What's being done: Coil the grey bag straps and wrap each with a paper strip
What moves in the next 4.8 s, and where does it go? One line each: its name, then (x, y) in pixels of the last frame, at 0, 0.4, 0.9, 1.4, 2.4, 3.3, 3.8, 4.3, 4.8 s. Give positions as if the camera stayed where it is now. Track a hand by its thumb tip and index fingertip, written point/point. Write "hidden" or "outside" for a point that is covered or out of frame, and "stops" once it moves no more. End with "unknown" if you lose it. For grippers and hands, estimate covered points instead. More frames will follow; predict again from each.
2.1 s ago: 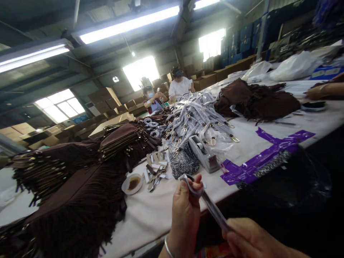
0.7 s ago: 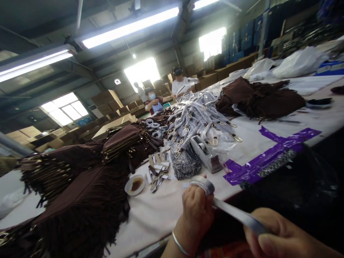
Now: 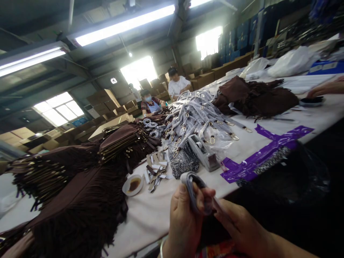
grey bag strap: (195, 191) (199, 189) (227, 219) (207, 209) (224, 248) (198, 239) (207, 243) (209, 241) (209, 240)
left hand: (182, 183)/(197, 197) (200, 194)/(202, 185) (226, 225)/(223, 247) (190, 194)/(207, 212) (221, 248)/outside (191, 251)/(205, 251) (201, 254)/(217, 246) (205, 251)/(220, 250) (203, 250)/(219, 248)
right hand: (216, 219)/(212, 220) (224, 218)/(213, 221) (229, 206)/(234, 214) (222, 217)/(212, 226) (233, 252)/(228, 242) (198, 182)/(200, 187) (203, 184)/(206, 191) (205, 186)/(206, 190) (207, 186)/(199, 181)

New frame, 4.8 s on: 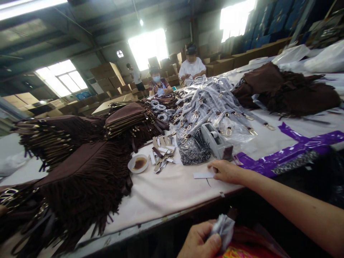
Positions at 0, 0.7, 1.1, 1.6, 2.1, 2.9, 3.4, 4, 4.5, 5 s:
grey bag strap: (224, 229) (218, 229) (222, 230) (224, 230) (225, 230) (210, 201) (217, 203) (233, 239) (237, 242) (229, 240)
paper strip: (204, 175) (197, 176) (198, 175) (200, 169) (224, 169) (233, 209) (226, 206) (242, 237) (241, 237) hidden
right hand: (217, 176)/(208, 170) (202, 176)/(193, 177) (204, 175)/(201, 176) (208, 166)/(210, 168) (230, 172)/(226, 165) (238, 211)/(243, 228) (235, 225)/(224, 204) (236, 231)/(237, 237) (240, 236)/(241, 243) (237, 235)/(243, 247)

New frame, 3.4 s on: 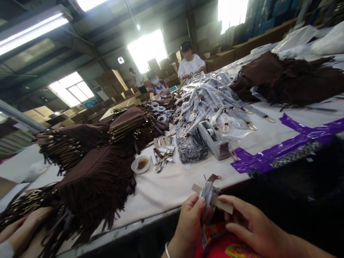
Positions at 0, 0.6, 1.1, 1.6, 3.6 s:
grey bag strap: (209, 198) (225, 231) (229, 234) (222, 232) hidden
paper strip: (214, 200) (230, 229) (231, 230) hidden hidden
left hand: (205, 198)/(208, 203) (233, 243)/(233, 245) (232, 240)/(226, 248) (229, 239)/(226, 246) unknown
right hand: (226, 218)/(217, 199) (228, 224)/(229, 229) (232, 228)/(233, 234) (230, 228)/(236, 239) (222, 153)/(226, 159)

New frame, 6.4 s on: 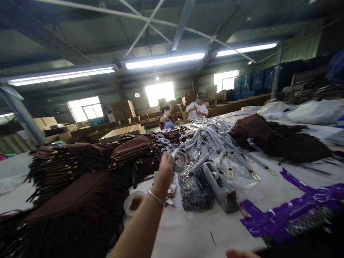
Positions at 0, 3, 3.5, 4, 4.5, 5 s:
grey bag strap: hidden (265, 193) (276, 214) outside outside outside
left hand: (171, 156)/(174, 158) (211, 154)/(214, 156) (213, 183)/(225, 185) (238, 213)/(255, 215) (252, 245)/outside outside

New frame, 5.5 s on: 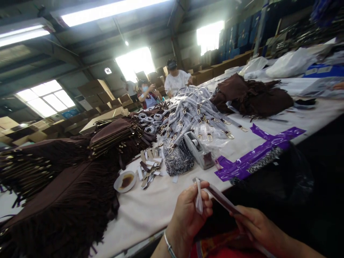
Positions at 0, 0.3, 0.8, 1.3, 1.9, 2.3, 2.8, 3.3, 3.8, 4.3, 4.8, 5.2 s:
grey bag strap: (211, 192) (214, 196) (213, 203) (196, 200) (217, 218) (188, 190) (219, 206) (187, 186) (210, 198) (207, 206) (185, 188) (210, 206)
left hand: (199, 182)/(206, 184) (210, 197)/(213, 199) (202, 199)/(214, 213) (191, 187)/(187, 177) (216, 225)/(220, 248) (172, 174)/(179, 178) (220, 222)/(225, 234) (173, 176)/(185, 184) (208, 209)/(208, 210) (193, 198)/(210, 218) (182, 184)/(187, 184) (215, 219)/(210, 222)
right hand: (233, 213)/(240, 229) (232, 208)/(235, 223) (230, 210)/(236, 222) (226, 229)/(231, 247) (216, 204)/(226, 216) (211, 226)/(217, 242) (219, 193)/(225, 197) (209, 218)/(209, 229) (222, 201)/(231, 210) unknown

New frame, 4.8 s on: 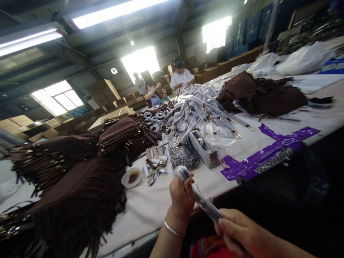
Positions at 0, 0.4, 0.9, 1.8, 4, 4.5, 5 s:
grey bag strap: (191, 185) (216, 204) (212, 206) hidden hidden hidden hidden
left hand: (188, 181)/(193, 181) (221, 216)/(216, 220) (196, 191)/(214, 209) (219, 232)/(220, 247) unknown
right hand: (216, 216)/(218, 233) (227, 200)/(230, 201) (222, 200)/(213, 209) (222, 238)/(225, 237) (216, 183)/(215, 183) (211, 181)/(210, 176) (211, 180)/(211, 181)

